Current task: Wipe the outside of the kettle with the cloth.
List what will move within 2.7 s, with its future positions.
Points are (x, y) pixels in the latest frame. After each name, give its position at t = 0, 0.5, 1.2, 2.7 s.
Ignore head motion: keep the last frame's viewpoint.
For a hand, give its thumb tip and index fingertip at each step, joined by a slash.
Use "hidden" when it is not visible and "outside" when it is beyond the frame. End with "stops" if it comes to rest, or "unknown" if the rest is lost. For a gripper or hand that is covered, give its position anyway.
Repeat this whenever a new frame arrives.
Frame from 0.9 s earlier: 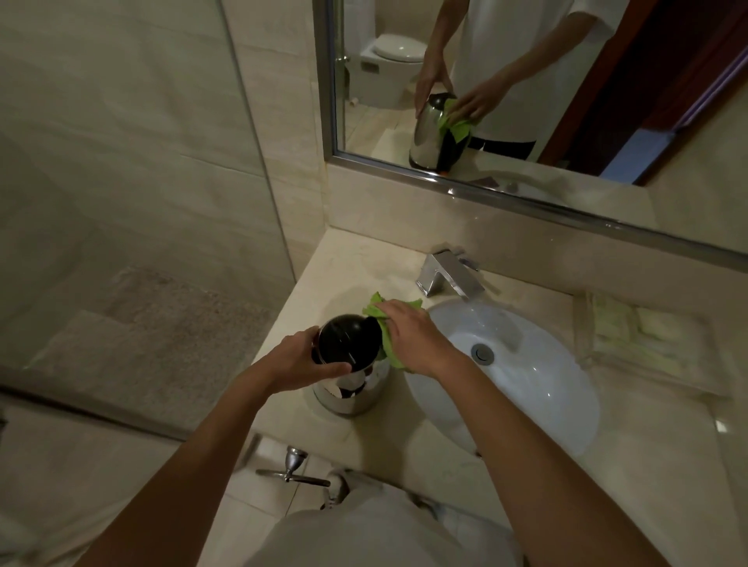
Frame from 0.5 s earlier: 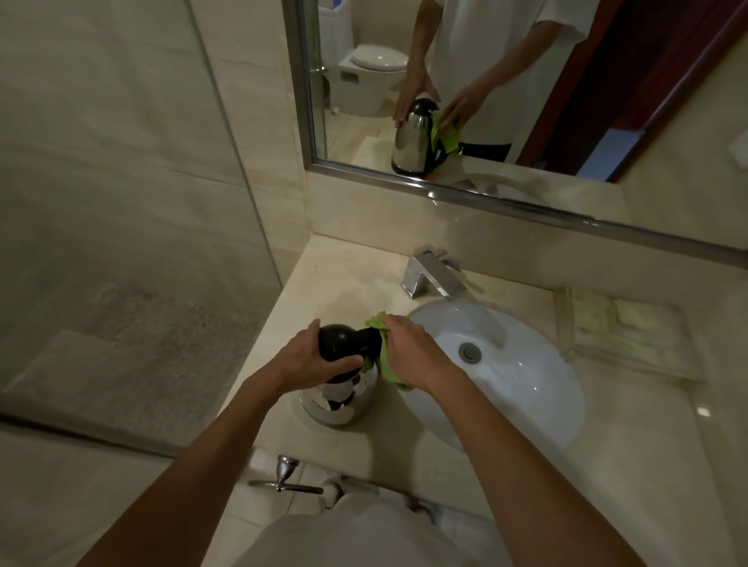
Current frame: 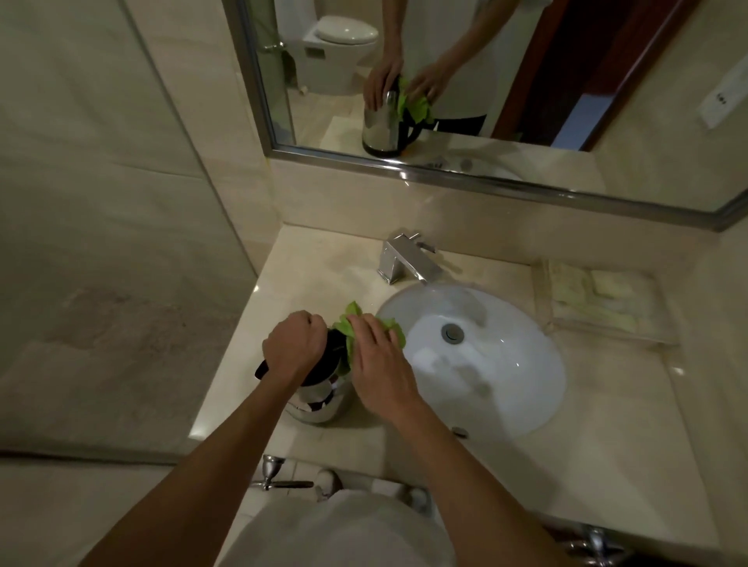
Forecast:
steel kettle with black lid and handle: (316, 378) (323, 376) (328, 375) (366, 373)
green cloth: (360, 329) (374, 374) (387, 360) (641, 444)
left hand: (310, 317)/(315, 333) (319, 318)/(326, 329) (320, 319)/(325, 333) (622, 438)/(615, 418)
right hand: (355, 342)/(352, 313) (386, 355)/(385, 341) (397, 336)/(380, 322) (677, 443)/(680, 449)

